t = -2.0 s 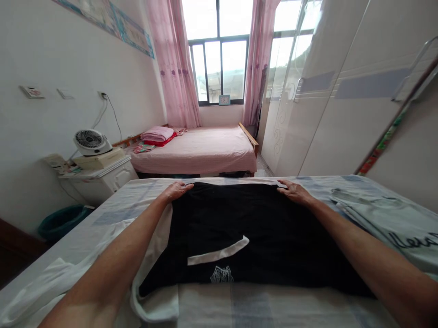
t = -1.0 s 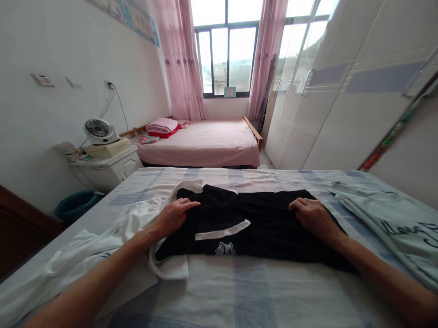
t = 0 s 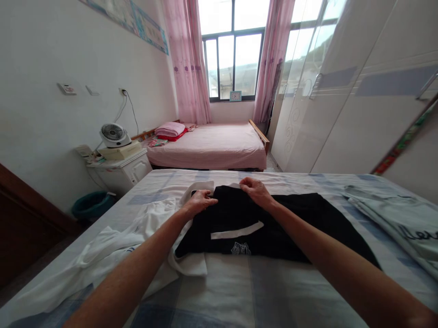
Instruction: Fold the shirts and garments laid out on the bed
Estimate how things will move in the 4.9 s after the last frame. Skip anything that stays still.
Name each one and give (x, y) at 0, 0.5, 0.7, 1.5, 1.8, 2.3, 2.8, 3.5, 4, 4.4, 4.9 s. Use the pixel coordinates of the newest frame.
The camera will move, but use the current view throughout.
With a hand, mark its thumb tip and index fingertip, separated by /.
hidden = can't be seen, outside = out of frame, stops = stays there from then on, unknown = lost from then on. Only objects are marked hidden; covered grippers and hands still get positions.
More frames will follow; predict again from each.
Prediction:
left hand: (218, 201)/(216, 196) (209, 200)/(215, 202) (218, 203)/(220, 200) (217, 214)/(217, 198) (217, 213)/(217, 198) (219, 214)/(216, 197) (225, 205)/(227, 199) (230, 212)/(233, 205) (269, 235)/(270, 220) (235, 205)/(235, 197) (228, 209)/(230, 202)
right hand: (241, 188)/(240, 190) (300, 205)/(294, 204) (317, 194)/(317, 199) (311, 195)/(314, 202) (311, 195)/(314, 200) (314, 192)/(313, 197) (309, 199)/(312, 191) (312, 208)/(307, 195) (312, 196)/(308, 189) (289, 207)/(290, 197) (309, 194)/(305, 193)

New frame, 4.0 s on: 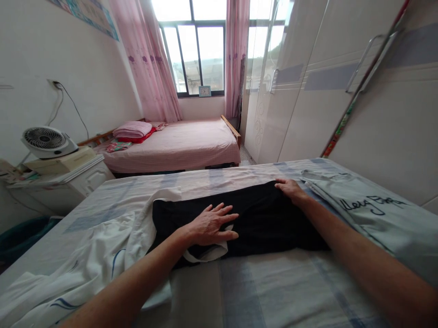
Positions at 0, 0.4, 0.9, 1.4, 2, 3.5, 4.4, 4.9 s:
left hand: (238, 233)/(240, 216) (205, 207)/(207, 197) (197, 212)/(200, 203) (187, 203)/(190, 199) (177, 202)/(184, 198) (180, 208)/(179, 209) (186, 211)/(188, 197) (207, 232)/(207, 217)
right hand: (277, 184)/(274, 178) (258, 199)/(259, 188) (275, 183)/(272, 182) (276, 177)/(273, 173) (286, 185)/(285, 183) (226, 212)/(226, 217) (226, 216)/(221, 210) (227, 216)/(228, 216)

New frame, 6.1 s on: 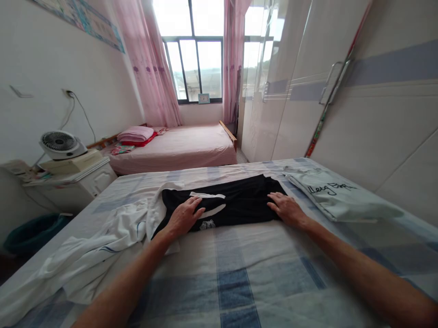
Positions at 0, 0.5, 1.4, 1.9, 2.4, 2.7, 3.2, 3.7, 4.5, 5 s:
black polo shirt with white collar: (220, 204) (219, 203) (222, 204) (218, 206) (228, 207) (225, 206) (226, 205) (225, 205) (249, 190) (259, 201)
left hand: (204, 209)/(204, 200) (227, 202)/(229, 197) (229, 191)/(232, 192) (235, 199)/(237, 198) (235, 208)/(235, 196) (166, 209)/(163, 204) (163, 213)/(161, 219) (172, 210)/(169, 212) (244, 162)/(238, 159) (232, 180)/(229, 181)
right hand: (267, 203)/(265, 196) (266, 189)/(263, 189) (267, 185)/(262, 185) (253, 185)/(254, 179) (250, 191)/(249, 184) (254, 196)/(251, 188) (253, 202)/(250, 195) (252, 200)/(248, 192) (227, 214)/(224, 202) unknown

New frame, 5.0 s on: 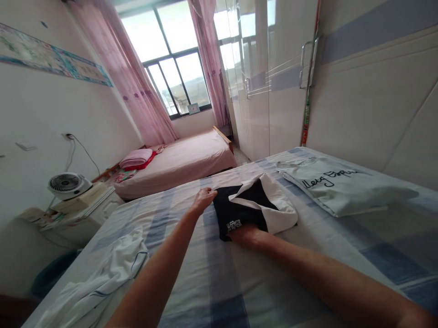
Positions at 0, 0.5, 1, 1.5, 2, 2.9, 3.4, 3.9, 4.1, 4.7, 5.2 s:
black polo shirt with white collar: (252, 208) (235, 210) (233, 207) (241, 190) (193, 168) (201, 217) (200, 215) (201, 216) (198, 214) (190, 220) (203, 219)
left hand: (219, 191)/(218, 193) (224, 205)/(219, 209) (228, 199)/(227, 199) (218, 170)/(217, 171) (184, 174)/(181, 171) (227, 251)/(219, 222) (226, 250)/(218, 221) (236, 261)/(238, 231) (238, 264)/(241, 239) (224, 242)/(226, 221) (199, 205)/(199, 201)

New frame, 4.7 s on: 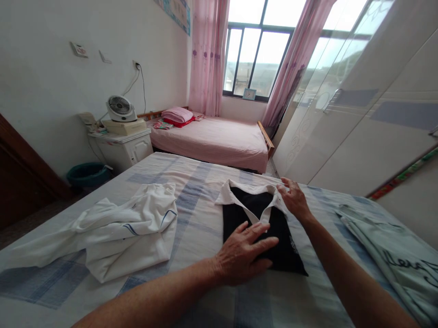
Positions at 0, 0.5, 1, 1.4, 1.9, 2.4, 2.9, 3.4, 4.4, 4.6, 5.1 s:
black polo shirt with white collar: (257, 223) (254, 224) (258, 224) (258, 217) (257, 215) (331, 183) (437, 283) (429, 277) stops
white shirt with blue bow print: (125, 230) (125, 230) (125, 230) (125, 230) (125, 230) (125, 230) (125, 230) (125, 230) (153, 236) (234, 307) (222, 258)
left hand: (271, 264)/(278, 242) (242, 200)/(240, 194) (249, 274)/(270, 256) (248, 243)/(264, 234) (252, 248)/(265, 238) (254, 253)/(268, 243) (253, 254)/(261, 248) (249, 250)/(252, 248) (218, 189)/(222, 183) (262, 249)/(271, 227) (215, 215)/(216, 203)
right hand: (279, 186)/(280, 180) (272, 214)/(268, 204) (306, 246)/(295, 238) (282, 265)/(274, 266) (274, 224)/(277, 226) (374, 169)/(379, 166) outside (348, 273)/(342, 261) (278, 238)/(273, 232) (279, 240)/(276, 233) (278, 232)/(272, 232)

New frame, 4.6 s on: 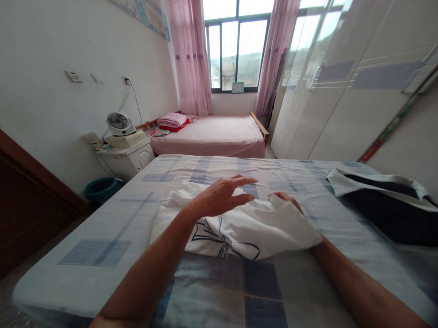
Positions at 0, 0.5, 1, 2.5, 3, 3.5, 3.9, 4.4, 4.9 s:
white shirt with blue bow print: (233, 224) (231, 225) (228, 211) (226, 211) (226, 211) (226, 211) (226, 211) (212, 216) (234, 162)
left hand: (250, 195)/(258, 183) (219, 194)/(219, 185) (199, 160)/(201, 161) (227, 167)/(221, 162) (221, 169)/(219, 165) unknown
right hand: (274, 203)/(271, 199) (272, 197)/(269, 199) (273, 197)/(269, 200) (277, 200)/(269, 195) (275, 201)/(268, 197) (276, 201)/(269, 198) (275, 200)/(268, 197) (276, 196)/(269, 195) (276, 194)/(267, 194)

